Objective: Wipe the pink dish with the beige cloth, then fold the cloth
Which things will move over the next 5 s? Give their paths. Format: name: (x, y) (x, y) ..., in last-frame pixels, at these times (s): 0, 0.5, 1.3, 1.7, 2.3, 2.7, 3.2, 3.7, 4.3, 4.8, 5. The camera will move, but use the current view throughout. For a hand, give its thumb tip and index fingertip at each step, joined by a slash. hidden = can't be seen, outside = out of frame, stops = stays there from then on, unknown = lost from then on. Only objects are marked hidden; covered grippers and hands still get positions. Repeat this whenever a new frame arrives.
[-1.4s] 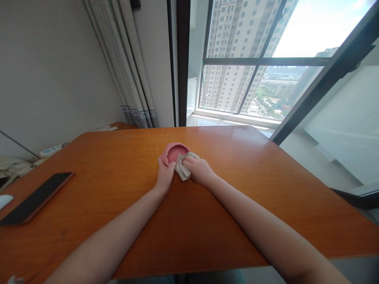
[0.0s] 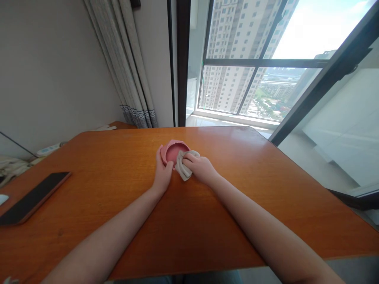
beige cloth: (185, 165) (183, 165) (183, 166) (186, 164) (187, 164) (183, 166) (184, 167) (185, 164) (182, 168) (194, 150) (185, 157)
left hand: (171, 161)/(162, 147) (170, 161)/(163, 148) (171, 158)/(159, 146) (169, 160)/(164, 149) (174, 160)/(170, 155) (173, 160)/(165, 151) (173, 160)/(160, 149) (175, 159)/(165, 149) (173, 161)/(163, 151) (172, 162)/(168, 153) (171, 162)/(167, 152)
right hand: (186, 165)/(183, 165) (185, 166)/(181, 165) (184, 165)/(182, 166) (186, 164)/(183, 164) (187, 164)/(185, 164) (184, 166)/(183, 166) (184, 165)/(182, 167) (187, 164)/(184, 165) (184, 167)/(181, 168) (191, 153)/(187, 143) (185, 162)/(181, 148)

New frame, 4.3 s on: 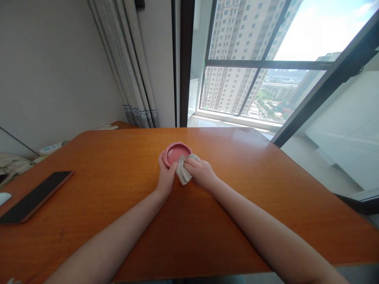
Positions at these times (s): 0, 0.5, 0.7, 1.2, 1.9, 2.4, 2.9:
pink dish: (177, 154) (180, 159) (176, 158) (173, 153) (175, 154) (179, 156) (184, 161)
beige cloth: (185, 169) (198, 150) (189, 157) (181, 165) (179, 169) (189, 164) (195, 165)
left hand: (176, 161)/(167, 151) (175, 162)/(172, 153) (174, 162)/(170, 153) (172, 159)/(166, 155) (172, 156)/(169, 159) (179, 159)/(174, 156) (180, 158)/(179, 151)
right hand: (187, 167)/(184, 168) (196, 154)/(191, 144) (188, 162)/(185, 148) (182, 169)/(177, 163) (180, 173)/(176, 169) (186, 172)/(185, 166) (192, 169)/(194, 167)

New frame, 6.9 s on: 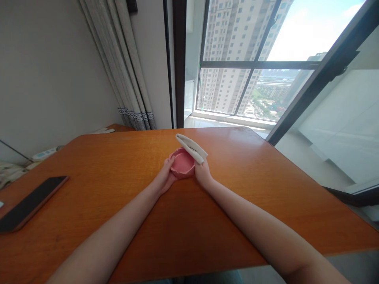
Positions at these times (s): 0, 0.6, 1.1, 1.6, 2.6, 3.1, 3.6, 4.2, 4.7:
pink dish: (183, 163) (179, 159) (174, 158) (172, 159) (173, 162) (178, 165) (175, 159) (172, 159) (169, 159)
beige cloth: (192, 148) (193, 150) (189, 154) (185, 155) (186, 154) (189, 152) (193, 158) (190, 159) (187, 162)
left hand: (176, 158)/(180, 152) (170, 155)/(177, 151) (167, 153)/(174, 150) (167, 154)/(171, 150) (164, 155)/(167, 151) (169, 158)/(170, 155) (166, 158)/(167, 156) (162, 158)/(163, 156) unknown
right hand: (193, 152)/(187, 142) (192, 154)/(191, 141) (186, 160)/(191, 146) (184, 162)/(189, 147) (183, 158)/(180, 150) (187, 154)/(182, 147) (189, 156)/(184, 155) (186, 158)/(183, 156) (184, 159)/(182, 155)

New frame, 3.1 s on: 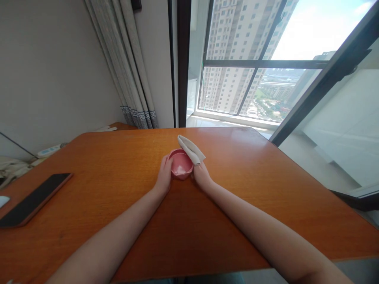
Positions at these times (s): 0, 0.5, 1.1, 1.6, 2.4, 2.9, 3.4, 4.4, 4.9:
pink dish: (181, 164) (177, 158) (175, 158) (171, 158) (178, 162) (180, 160) (172, 158) (238, 149) (243, 148)
beige cloth: (192, 151) (195, 157) (192, 159) (189, 162) (196, 155) (197, 155) (185, 176) (181, 169) (181, 169)
left hand: (172, 157)/(173, 154) (168, 157)/(169, 155) (165, 157)/(165, 154) unknown
right hand: (190, 154)/(185, 147) (191, 155)/(187, 155) (189, 157)/(186, 155) (187, 158)/(185, 155) (192, 154)/(190, 151) (194, 154)/(191, 151) (189, 156)/(188, 150) (249, 145)/(245, 145) (255, 147)/(250, 147)

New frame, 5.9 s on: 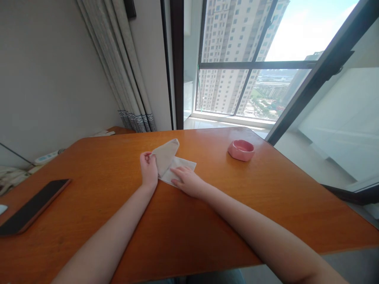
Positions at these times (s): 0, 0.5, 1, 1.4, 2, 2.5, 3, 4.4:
beige cloth: (172, 163) (177, 164) (179, 168) (176, 169) (175, 168) (180, 162) (164, 162) (170, 169)
left hand: (153, 156)/(150, 154) (171, 166)/(176, 161) (155, 163)/(155, 158) (149, 159)/(149, 157) (174, 175)/(175, 163) (160, 165)/(155, 169) (139, 154)/(132, 151) (158, 157)/(159, 154)
right hand: (173, 178)/(170, 170) (192, 167)/(190, 166) (187, 177)/(186, 177) (180, 180)/(182, 180) (185, 168)/(192, 157) (193, 162)/(204, 154) (183, 169)/(184, 164) (175, 173)/(179, 174)

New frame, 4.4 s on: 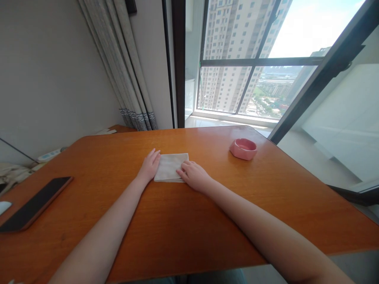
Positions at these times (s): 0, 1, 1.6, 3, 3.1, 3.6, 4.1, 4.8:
pink dish: (243, 149) (243, 149) (243, 149) (243, 149) (243, 149) (241, 147) (184, 157) (121, 151)
beige cloth: (171, 167) (263, 176) stops
left hand: (159, 156)/(161, 152) (164, 163)/(163, 157) (178, 178)/(180, 177) (181, 176)/(182, 178) (181, 171)/(180, 177) (180, 170)/(179, 177) (183, 177)/(186, 167) (135, 156)/(130, 154)
right hand: (177, 171)/(180, 173) (264, 175)/(261, 168) (177, 173)/(172, 170) (177, 171)/(173, 165) (192, 157)/(190, 148) (236, 153)/(240, 154) (184, 171)/(184, 170) (206, 159)/(203, 158)

